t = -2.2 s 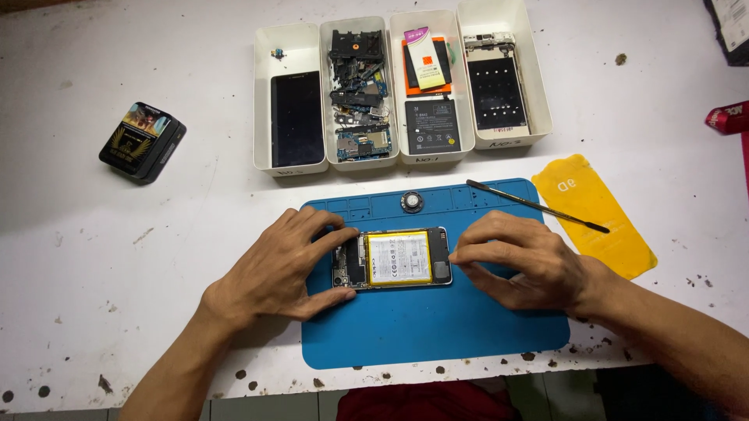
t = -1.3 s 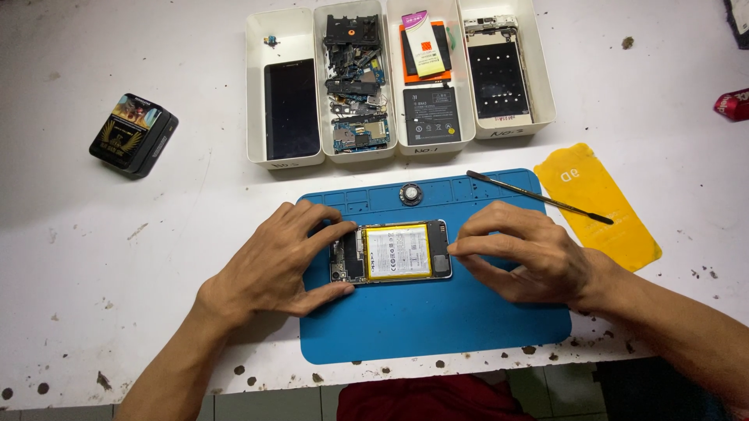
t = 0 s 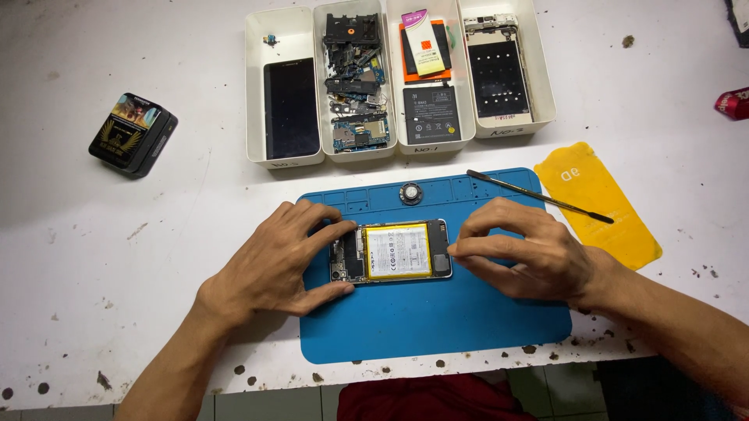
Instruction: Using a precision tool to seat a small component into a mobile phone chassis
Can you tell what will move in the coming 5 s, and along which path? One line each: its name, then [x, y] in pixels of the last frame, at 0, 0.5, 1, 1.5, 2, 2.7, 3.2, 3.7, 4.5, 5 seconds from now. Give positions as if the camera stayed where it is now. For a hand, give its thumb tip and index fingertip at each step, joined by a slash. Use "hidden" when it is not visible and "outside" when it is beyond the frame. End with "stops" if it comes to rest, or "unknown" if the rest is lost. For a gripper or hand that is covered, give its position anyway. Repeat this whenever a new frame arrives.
small precision screwdriver with black handle: [452, 254] [456, 246] [389, 207] [385, 205] [389, 209] [396, 205] [399, 205] [399, 204] [457, 177] [443, 196]
left hand: [356, 287]/[356, 225] [355, 288]/[355, 227] [347, 259]/[341, 211] [363, 262]/[355, 209] [369, 265]/[359, 211] [362, 260]/[348, 209] [363, 262]/[349, 212] [367, 264]/[359, 209] [377, 256]/[379, 215] [410, 251]/[410, 204]
right hand: [462, 249]/[449, 257] [466, 244]/[462, 244] [405, 200]/[404, 203] [400, 201]/[398, 203] [408, 207]/[407, 207] [417, 199]/[416, 198] [419, 198]/[418, 200] [418, 198]/[419, 200] [475, 180]/[478, 166] [458, 201]/[453, 195]

